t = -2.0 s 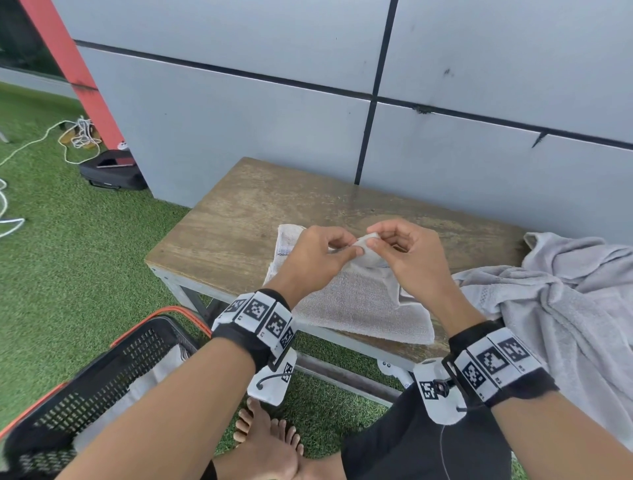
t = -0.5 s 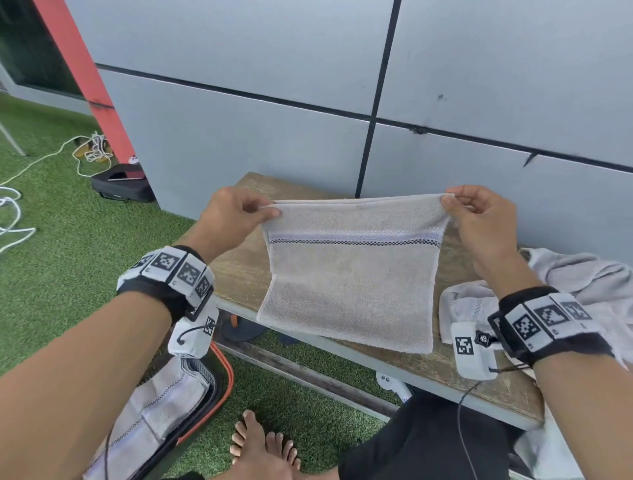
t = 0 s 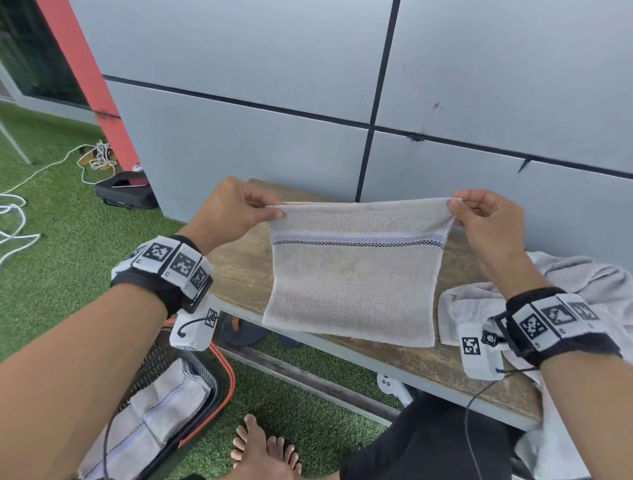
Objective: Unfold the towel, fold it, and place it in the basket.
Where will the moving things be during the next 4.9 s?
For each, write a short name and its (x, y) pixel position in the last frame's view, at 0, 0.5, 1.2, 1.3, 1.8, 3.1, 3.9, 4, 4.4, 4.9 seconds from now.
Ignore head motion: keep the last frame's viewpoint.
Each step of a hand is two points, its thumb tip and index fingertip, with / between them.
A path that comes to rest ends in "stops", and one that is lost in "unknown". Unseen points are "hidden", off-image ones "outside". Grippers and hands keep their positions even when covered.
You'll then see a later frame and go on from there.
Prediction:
small grey towel with checkered stripe: (354, 269) (355, 271) (351, 176) (348, 216) (332, 303) (333, 292) (329, 310) (329, 312) (333, 320) (338, 237)
left hand: (282, 213)/(279, 207) (272, 214)/(276, 207) (247, 147)/(248, 134) (250, 204)/(253, 198) (254, 302)/(248, 312) (272, 256)/(270, 257) (261, 276)/(258, 278) (259, 278)/(257, 277) (264, 282)/(252, 287) (259, 248)/(256, 243)
right hand: (449, 201)/(453, 196) (452, 206)/(456, 201) (465, 143)/(466, 141) (443, 212)/(445, 212) (416, 312)/(420, 319) (395, 266)/(392, 271) (393, 284)/(393, 285) (395, 287)/(394, 286) (406, 291)/(404, 300) (418, 261)/(412, 253)

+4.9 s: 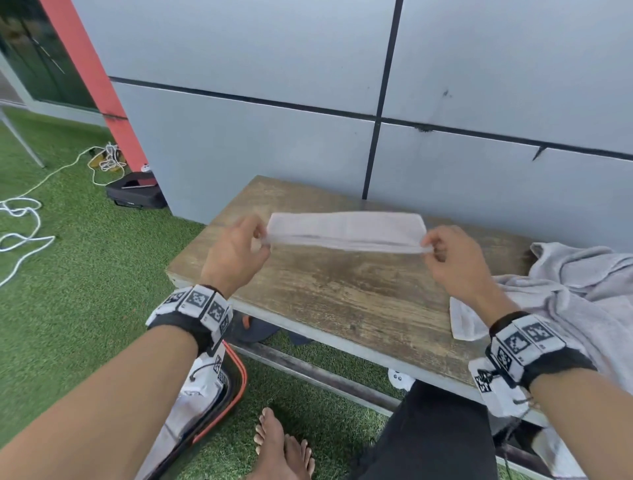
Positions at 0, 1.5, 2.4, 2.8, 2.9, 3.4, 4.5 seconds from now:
small grey towel with checkered stripe: (346, 232) (344, 273) (343, 274) (342, 274) (341, 274) (340, 274) (332, 283)
left hand: (266, 244)/(263, 239) (315, 267)/(312, 252) (326, 257)/(323, 238) (304, 259)/(297, 239) (298, 259)/(291, 240) (291, 260)/(282, 240) (274, 290)/(273, 267)
right hand: (429, 255)/(422, 247) (376, 268)/(380, 258) (365, 265)/(372, 246) (381, 268)/(390, 250) (381, 268)/(391, 250) (388, 274)/(397, 255) (384, 287)/(397, 315)

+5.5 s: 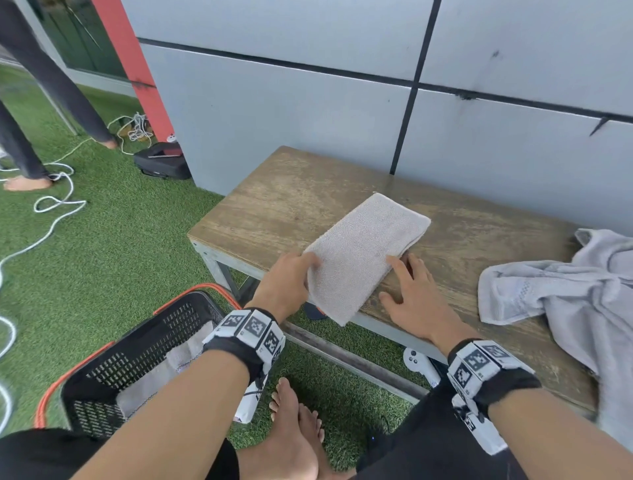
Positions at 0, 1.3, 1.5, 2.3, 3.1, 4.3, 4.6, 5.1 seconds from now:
small grey towel with checkered stripe: (363, 254) (361, 265) (363, 261) (364, 262) (364, 261) (348, 275) (342, 277) (327, 289)
left hand: (296, 281)/(319, 266) (334, 254)/(328, 270) (339, 249)/(331, 264) (328, 248)/(324, 258) (333, 246)/(328, 241) (329, 262)/(296, 244) (334, 271)/(294, 272) (318, 281)/(310, 288)
right hand: (381, 292)/(387, 255) (388, 258)/(394, 272) (391, 255)/(399, 270) (393, 254)/(400, 268) (389, 250)/(399, 246) (354, 271)/(388, 256) (359, 275)/(386, 273) (350, 291)/(366, 306)

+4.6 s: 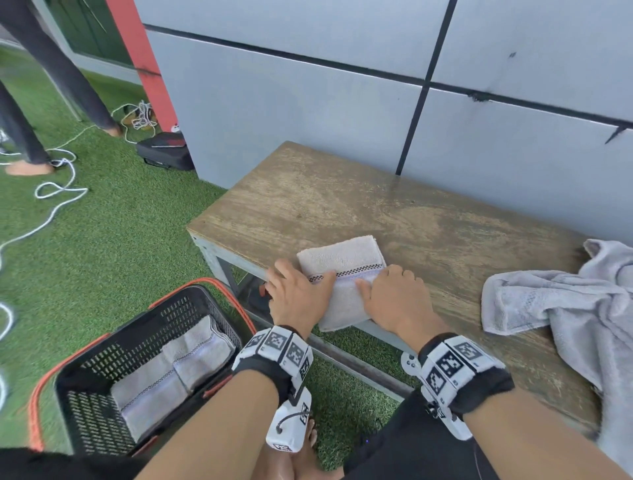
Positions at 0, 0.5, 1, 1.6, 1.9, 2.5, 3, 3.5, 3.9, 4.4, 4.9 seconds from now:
small grey towel with checkered stripe: (343, 279) (328, 292) (263, 264) (174, 323) (160, 358) (134, 385) (124, 373) (134, 378) (134, 378) hidden hidden
small grey towel with checkered stripe: (581, 317) (581, 317) (581, 317) (581, 317) (581, 317) (581, 317) (581, 317) (581, 317) (581, 317) (581, 317) outside
left hand: (335, 273)/(295, 272) (318, 282)/(310, 289) (262, 257)/(261, 255) (163, 318)/(155, 333) (148, 371)/(149, 370) (119, 398)/(119, 398) (140, 347)/(148, 349) (221, 237)/(226, 239) (373, 250)/(379, 250) (492, 316)/(501, 320) (484, 332)/(499, 306)
right hand: (361, 278)/(388, 277) (351, 295)/(366, 310) (295, 250)/(287, 263) (196, 312)/(181, 302) (165, 345)/(161, 341) (146, 372)/(141, 369) (148, 338)/(149, 339) (234, 246)/(229, 244) (389, 249)/(384, 249) (581, 353)/(584, 346) (576, 373)/(592, 337)

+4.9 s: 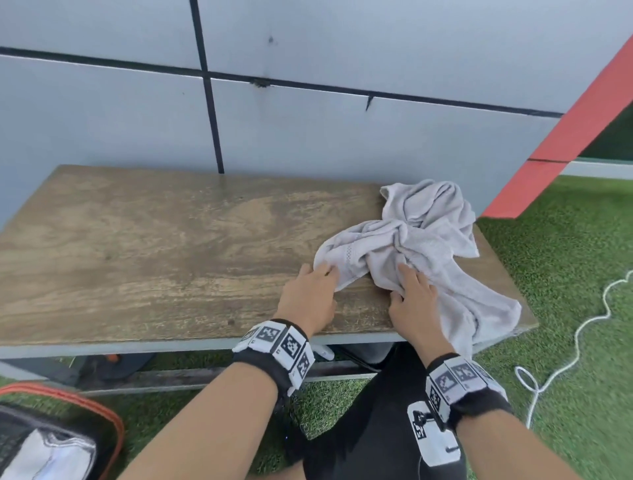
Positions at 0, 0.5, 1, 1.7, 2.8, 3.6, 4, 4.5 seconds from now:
small grey towel with checkered stripe: (425, 272) (367, 276) (197, 243) (203, 250) (215, 264) (231, 300) (229, 307) (227, 65)
left hand: (332, 297)/(336, 269) (278, 269)/(275, 274) (115, 147)/(118, 164) (201, 223)/(195, 246) (140, 192)/(149, 209) (226, 286)/(219, 303) (231, 307)/(205, 317) (186, 71)/(165, 91)
right hand: (398, 295)/(400, 264) (372, 231)/(366, 245) (236, 191)/(223, 155) (242, 158)/(254, 167) (299, 247)/(305, 250) (277, 298)/(271, 301) (273, 298)/(268, 302) (282, 85)/(290, 95)

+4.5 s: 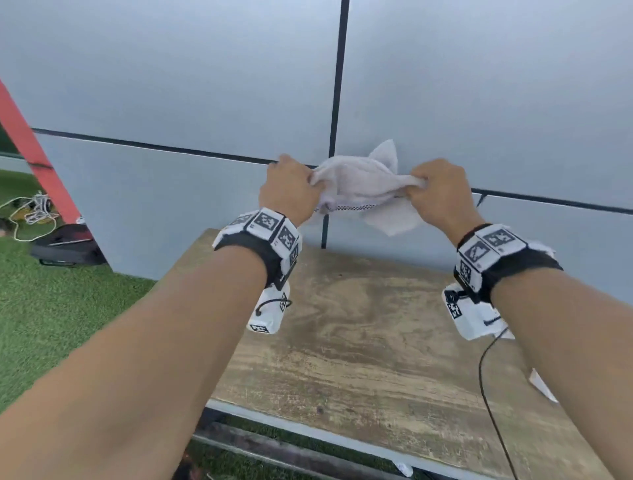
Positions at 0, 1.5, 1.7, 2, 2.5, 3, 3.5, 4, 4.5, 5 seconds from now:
small grey towel with checkered stripe: (366, 188) (353, 261) (342, 284) (342, 312) (342, 325) (354, 365) (351, 365) (346, 377) (343, 333) (357, 336)
left hand: (327, 183)/(308, 198) (284, 237)/(282, 240) (273, 294)/(270, 291) (265, 341)/(264, 345) (254, 327)/(249, 339) (263, 355)/(265, 367) (283, 351)/(280, 363) (269, 383)/(253, 402) (271, 276)/(269, 289) (300, 280)/(297, 290)
right hand: (403, 192)/(409, 202) (416, 253)/(418, 264) (410, 315)/(411, 319) (418, 361)/(413, 365) (440, 361)/(431, 368) (451, 388)/(436, 400) (430, 372)/(445, 398) (420, 407)/(447, 418) (425, 303)/(428, 318) (410, 306)/(412, 299)

